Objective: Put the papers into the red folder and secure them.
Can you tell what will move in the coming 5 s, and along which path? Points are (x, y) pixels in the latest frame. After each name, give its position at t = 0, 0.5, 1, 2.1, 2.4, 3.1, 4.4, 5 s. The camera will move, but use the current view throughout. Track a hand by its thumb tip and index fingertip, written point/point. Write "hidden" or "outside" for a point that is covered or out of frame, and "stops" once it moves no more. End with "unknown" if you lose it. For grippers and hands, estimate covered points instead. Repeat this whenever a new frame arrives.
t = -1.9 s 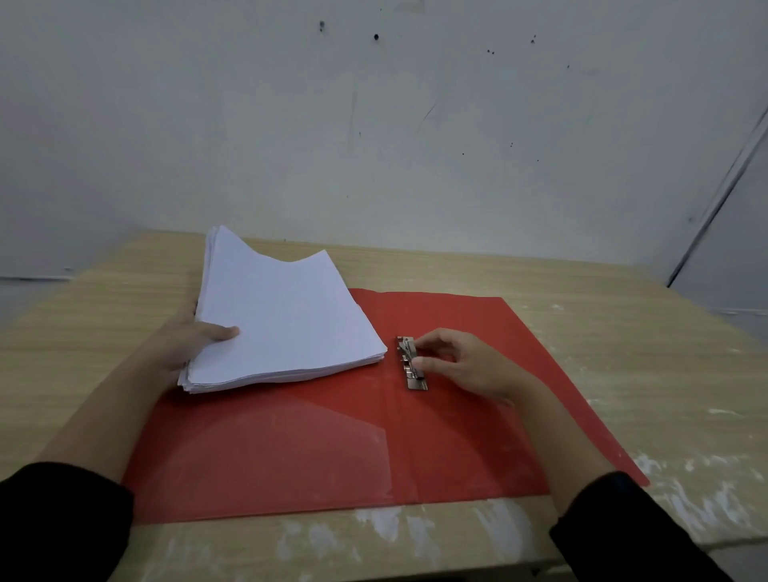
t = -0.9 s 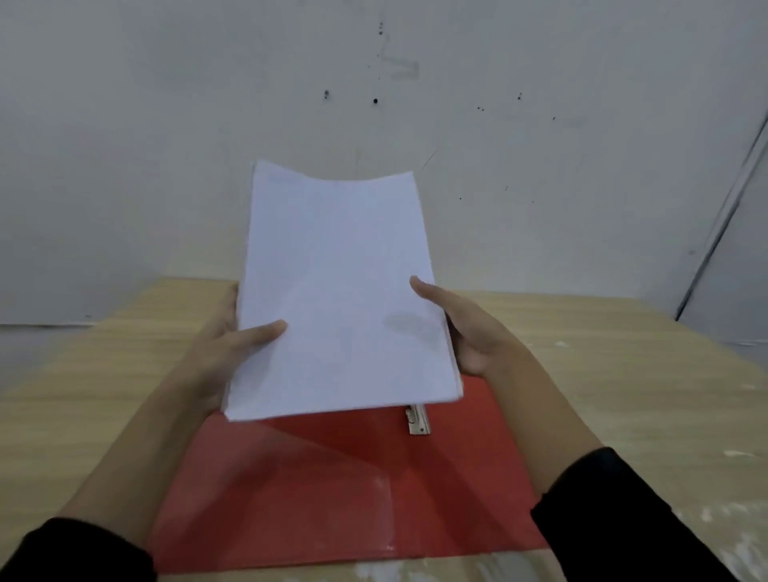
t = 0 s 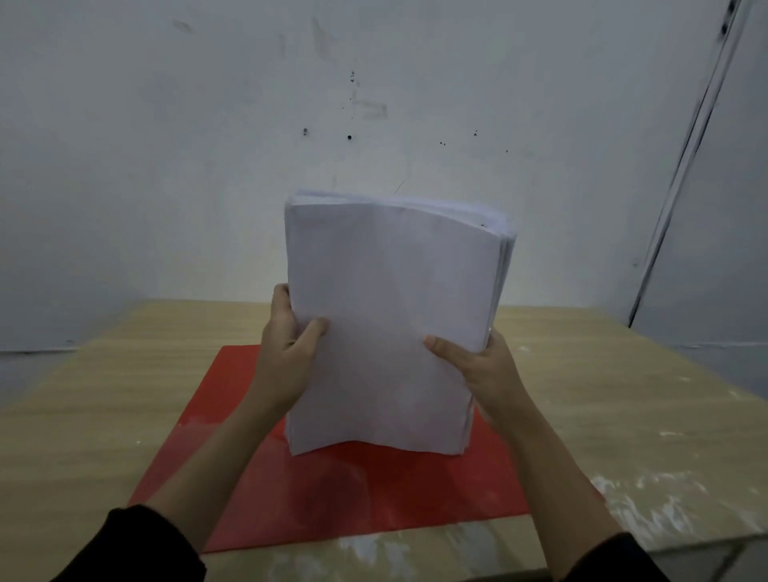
stack of white papers: (388, 324) (410, 324) (505, 398) (472, 406) (473, 398) (466, 407) (466, 410) (461, 411)
left hand: (324, 321)/(319, 293) (340, 301)/(343, 281) (414, 346)/(422, 341) (377, 370)/(383, 366) (374, 372)/(380, 372) (372, 375)/(380, 373) (395, 381)/(380, 376) (397, 378)/(384, 375)
right hand: (428, 342)/(434, 313) (453, 337)/(458, 318) (536, 379)/(533, 359) (497, 395)/(495, 384) (498, 395)/(497, 386) (489, 396)/(489, 385) (489, 398)/(490, 387) (491, 370)/(489, 358)

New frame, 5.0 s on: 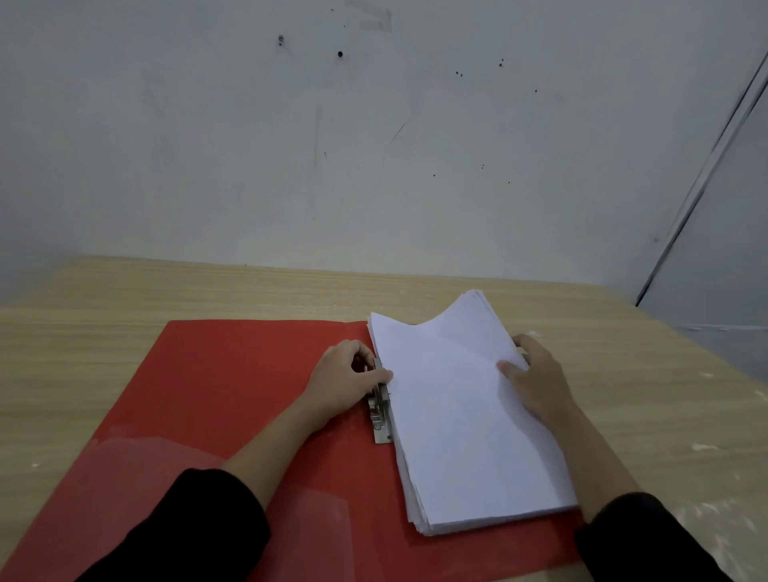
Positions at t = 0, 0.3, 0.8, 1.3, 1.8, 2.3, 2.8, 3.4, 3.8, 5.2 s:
left hand: (390, 373)/(374, 368) (391, 371)/(373, 367) (385, 363)/(372, 366) (381, 359)/(371, 366) (383, 360)/(374, 366) (381, 362)/(374, 367) (385, 363)/(376, 364) (383, 366)/(373, 367) (390, 377)/(379, 355) (387, 370)/(380, 362)
right hand: (502, 363)/(499, 348) (501, 363)/(500, 348) (503, 362)/(497, 348) (461, 350)/(461, 310) (390, 378)/(379, 351) (415, 385)/(384, 356) (381, 425)/(380, 353) (455, 353)/(472, 318) (458, 364)/(506, 354) (479, 351)/(514, 343)

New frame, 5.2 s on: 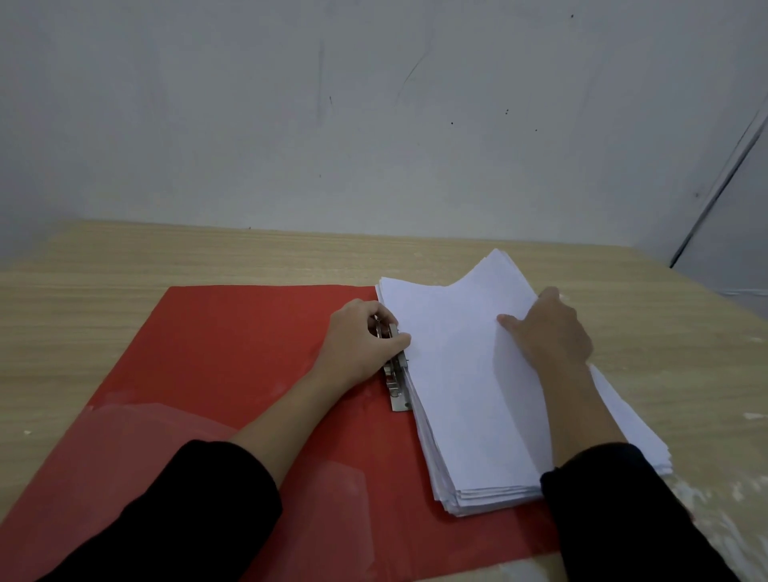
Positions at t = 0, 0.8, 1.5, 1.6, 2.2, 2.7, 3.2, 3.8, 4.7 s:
stack of white papers: (494, 386) (486, 378) (487, 382) (487, 381) (489, 374) (490, 370) (489, 383) (495, 383) (491, 378)
left hand: (404, 334)/(397, 325) (406, 328)/(395, 329) (395, 323)/(392, 327) (391, 320)/(387, 327) (384, 316)/(388, 321) (378, 317)/(385, 324) (383, 317)/(391, 325) (386, 319)/(394, 327) (389, 318)/(389, 324)
right hand: (504, 314)/(543, 305) (510, 311)/(522, 314) (512, 307)/(523, 312) (513, 306)/(521, 308) (516, 299)/(523, 297) (520, 296)/(524, 292) (518, 311)/(521, 306) (523, 319)/(519, 292) (518, 317)/(511, 292)

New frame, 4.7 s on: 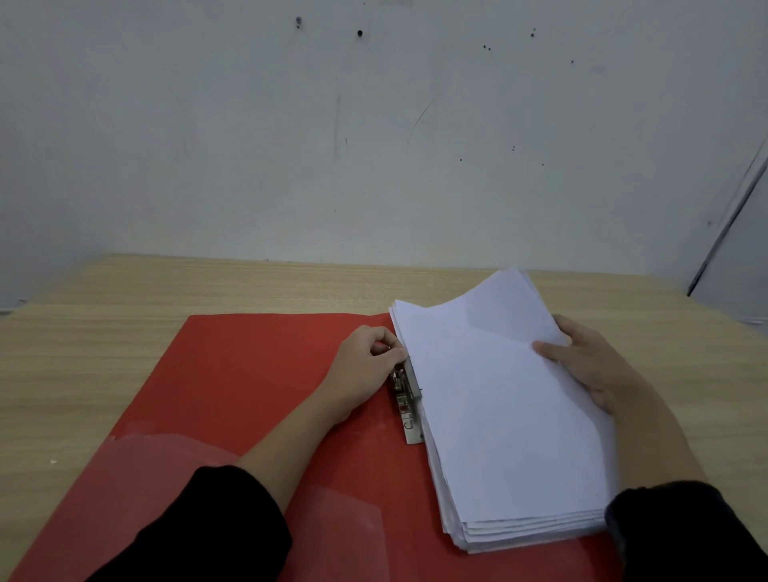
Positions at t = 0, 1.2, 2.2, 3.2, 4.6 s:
red folder with metal clip: (380, 439) (380, 439) (380, 439) (380, 439) (369, 427)
left hand: (403, 349)/(403, 354) (413, 401)/(411, 346) (422, 410)/(406, 356) (383, 405)/(405, 399) (143, 404)/(110, 408)
right hand: (533, 347)/(524, 321) (518, 343)/(521, 328) (508, 351)/(542, 322) (428, 423)/(410, 350) (393, 425)/(404, 368)

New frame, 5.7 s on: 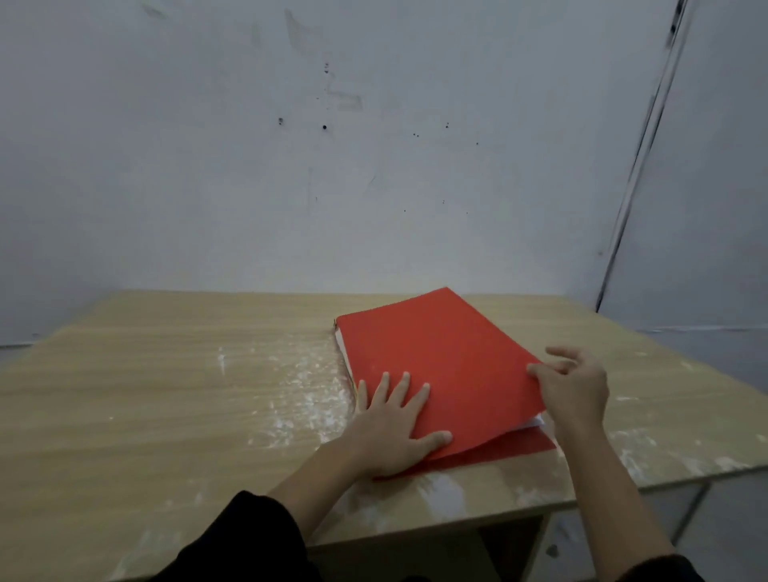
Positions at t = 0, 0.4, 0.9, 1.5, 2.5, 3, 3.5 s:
red folder with metal clip: (438, 374) (425, 381) (365, 374) (217, 348) (387, 346) (488, 334) (519, 326)
left hand: (450, 433)/(427, 377) (456, 471)/(432, 393) (366, 455)/(346, 385) (174, 407)/(172, 356) (381, 395)/(339, 343) (484, 372)/(444, 331) (518, 360)/(484, 320)
right hand: (530, 364)/(546, 350) (498, 392)/(514, 398) (425, 390)/(437, 389) (266, 357)/(292, 360) (400, 352)/(428, 336) (502, 342)/(523, 335) (538, 330)/(548, 324)

